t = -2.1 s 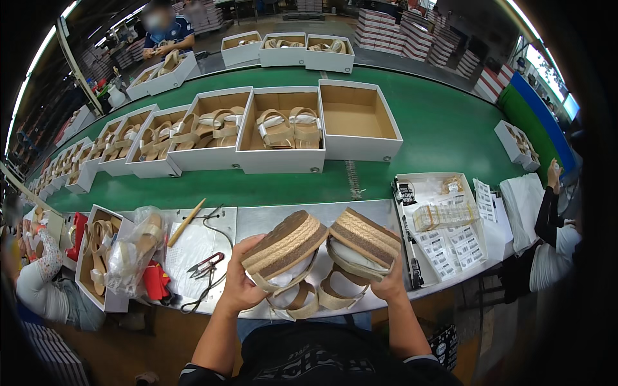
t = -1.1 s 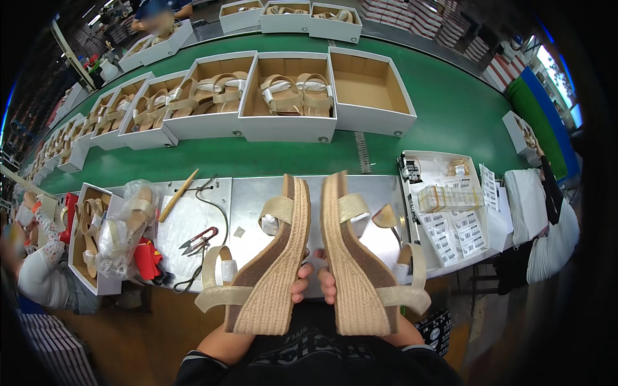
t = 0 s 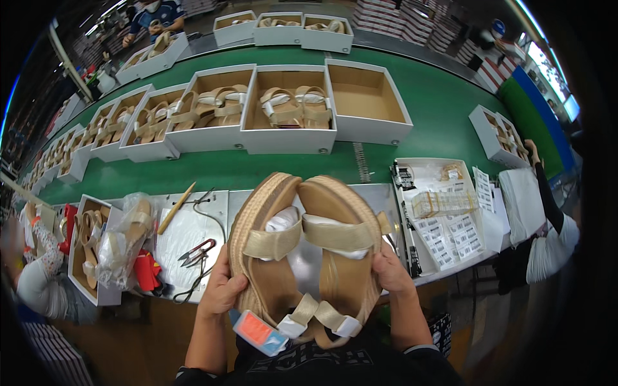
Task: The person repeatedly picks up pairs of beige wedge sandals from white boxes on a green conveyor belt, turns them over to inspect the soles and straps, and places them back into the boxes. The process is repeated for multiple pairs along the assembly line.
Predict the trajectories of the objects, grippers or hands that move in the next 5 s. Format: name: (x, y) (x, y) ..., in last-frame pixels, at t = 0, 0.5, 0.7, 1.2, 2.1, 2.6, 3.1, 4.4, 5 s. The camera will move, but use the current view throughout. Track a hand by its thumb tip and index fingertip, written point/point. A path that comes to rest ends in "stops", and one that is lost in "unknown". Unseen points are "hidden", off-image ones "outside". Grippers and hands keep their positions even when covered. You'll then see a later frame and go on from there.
beige wedge sandal with hang tag: (267, 256) (207, 215) (244, 208) (281, 216) (252, 229) (301, 158) (371, 89) hidden (324, 122)
beige wedge sandal: (343, 251) (419, 211) (370, 198) (338, 210) (365, 221) (395, 161) (395, 98) stops
beige wedge sandal with hang tag: (280, 108) (280, 108) (280, 108) (280, 108) (280, 108) (280, 108) (280, 108) (262, 189) (261, 257)
beige wedge sandal: (314, 107) (314, 107) (314, 107) (314, 107) (314, 107) (314, 107) (314, 107) (322, 78) (307, 230)
left hand: (241, 277)/(241, 235) (229, 238)/(177, 217) (220, 231)/(232, 208) (255, 237)/(279, 221) (229, 256)/(240, 246) (275, 185)/(291, 174) (357, 90)/(341, 75) (227, 215)/(226, 212) (253, 282)/(247, 267)
right hand: (370, 257)/(355, 225) (397, 247)/(428, 216) (404, 229)/(391, 205) (371, 234)/(339, 218) (385, 245)/(381, 236) (430, 194)/(415, 186) (393, 103)/(407, 99) (344, 79)/(343, 73) (341, 283)/(323, 250)

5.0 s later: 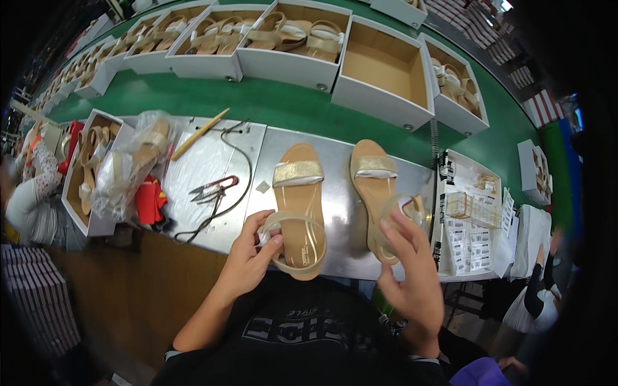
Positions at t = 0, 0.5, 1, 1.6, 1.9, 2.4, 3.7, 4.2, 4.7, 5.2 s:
beige wedge sandal with hang tag: (298, 210) (313, 216) (320, 212) (317, 218) (324, 204) (330, 202) (341, 201) (339, 202) (326, 199) (324, 209)
left hand: (279, 236)/(275, 216) (290, 253)/(285, 219) (299, 263)/(298, 220) (309, 274)/(309, 225) (300, 242)/(286, 203) (318, 233)/(301, 168) (190, 179)/(181, 169) (190, 169)/(188, 169) (339, 226)/(339, 219) (318, 221)/(315, 204)
right hand: (382, 265)/(381, 224) (344, 254)/(340, 224) (357, 256)/(352, 225) (359, 258)/(347, 231) (348, 243)/(351, 216) (344, 220)/(328, 208) (389, 213)/(340, 205) (380, 210)/(333, 201) (361, 218)/(321, 209) (346, 229)/(325, 217)

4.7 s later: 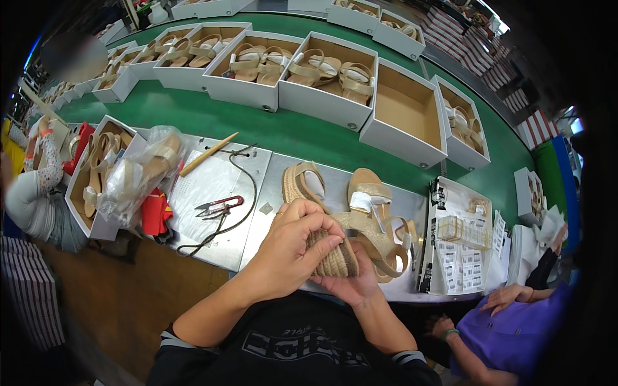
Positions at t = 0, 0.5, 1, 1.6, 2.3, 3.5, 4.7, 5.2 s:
beige wedge sandal with hang tag: (321, 220) (318, 230) (345, 221) (345, 221) (345, 221) (345, 221) (326, 258) (311, 240)
beige wedge sandal: (375, 220) (375, 220) (375, 220) (398, 227) (401, 220) (418, 238) (399, 272) (383, 254)
left hand: (332, 244)/(332, 237) (313, 240)/(310, 224) (323, 259)/(331, 239) (379, 271)/(369, 231) (374, 279)/(382, 252) (370, 292)/(389, 261) (291, 260)/(336, 254) (275, 267)/(286, 209)
right hand: (353, 238)/(316, 230) (338, 248)/(320, 237) (414, 271)/(427, 246) (411, 274)/(428, 258) (441, 285)/(419, 249) (437, 252)/(401, 232) (413, 282)/(366, 281) (418, 269)/(397, 235)

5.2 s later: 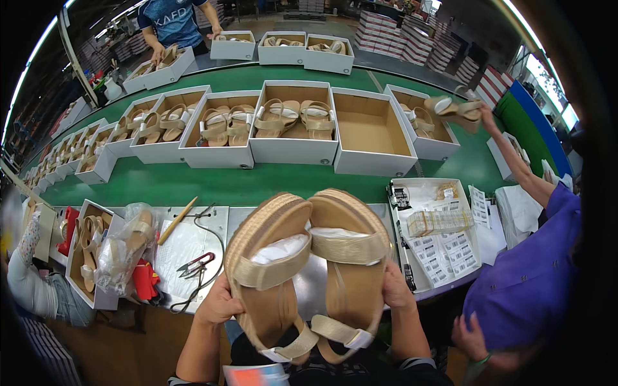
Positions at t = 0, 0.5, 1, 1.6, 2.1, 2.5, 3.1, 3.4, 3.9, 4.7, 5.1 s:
beige wedge sandal with hang tag: (267, 275) (276, 257) (239, 225) (289, 213) (281, 217) (277, 216) (375, 111) (363, 136) (363, 132) (373, 90) (358, 52)
beige wedge sandal: (350, 270) (342, 255) (410, 231) (343, 214) (338, 215) (359, 217) (455, 198) (455, 163) (388, 118) (392, 92) (373, 57)
white shoe box: (373, 133) (373, 133) (373, 133) (373, 133) (373, 133) (373, 133) (373, 133) (373, 133) (373, 133) (379, 81) (369, 59)
left hand: (246, 304)/(249, 254) (264, 302)/(248, 244) (234, 242)/(199, 215) (258, 239)/(287, 228) (255, 241)/(282, 229) (248, 235)/(272, 223) (377, 107)/(360, 102) (363, 151)/(355, 124) (292, 219)/(292, 204) (285, 233)/(280, 218) (284, 238)/(278, 219)
right hand: (382, 275)/(360, 250) (369, 285)/(375, 242) (405, 262)/(442, 239) (368, 243)/(343, 228) (367, 242)/(343, 225) (393, 244)/(378, 218) (469, 241)/(476, 215) (469, 205)/(482, 188) (407, 138)/(424, 124) (386, 104)/(381, 107) (373, 100)/(375, 104)

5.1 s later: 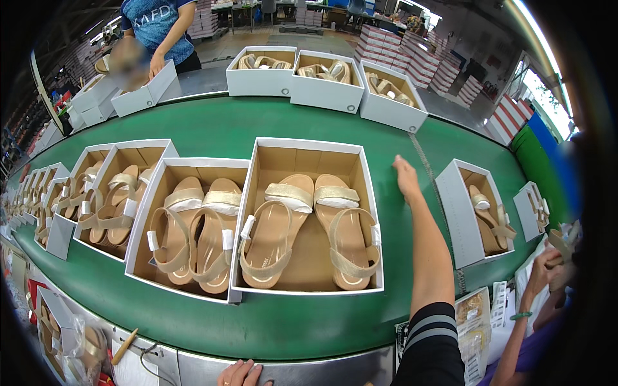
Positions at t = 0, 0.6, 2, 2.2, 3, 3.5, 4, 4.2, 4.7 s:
beige wedge sandal: (275, 230) (275, 230) outside outside outside outside outside outside outside
beige wedge sandal: (345, 230) (354, 223) outside outside stops
white shoe box: (309, 217) (309, 217) (309, 217) (339, 231) (352, 359) stops
left hand: (268, 383)/(259, 367) (296, 370)/(286, 355) outside outside outside outside outside outside outside
right hand: (398, 157)/(397, 159) (323, 201)/(343, 211) outside (351, 314)/(364, 283) outside outside outside outside outside

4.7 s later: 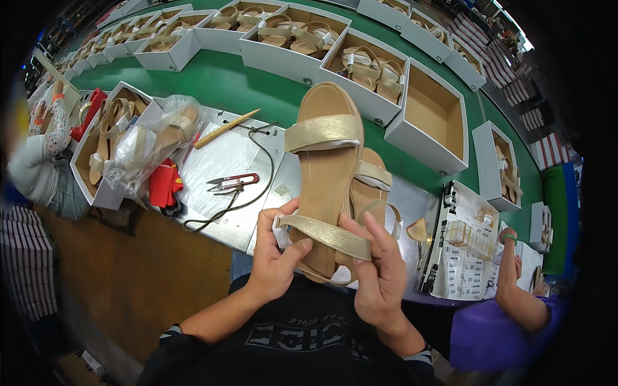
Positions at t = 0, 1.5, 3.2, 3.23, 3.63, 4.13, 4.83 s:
beige wedge sandal: (323, 181) (393, 193) (314, 193) (311, 191) (333, 192) stops
beige wedge sandal: (372, 193) (372, 193) (372, 193) (372, 193) (363, 211) (384, 218) (414, 250)
left hand: (309, 242)/(291, 215) (208, 165)/(204, 160) (299, 208)/(305, 174) (291, 205)/(298, 172) (349, 227)/(358, 191) (364, 249)/(367, 204) (307, 206)/(321, 163)
right hand: (353, 255)/(357, 218) (380, 252)/(405, 216) (401, 233)/(404, 208) (416, 230)/(419, 207) (391, 242)/(390, 225) (411, 256)/(418, 237) (426, 252)/(390, 228)

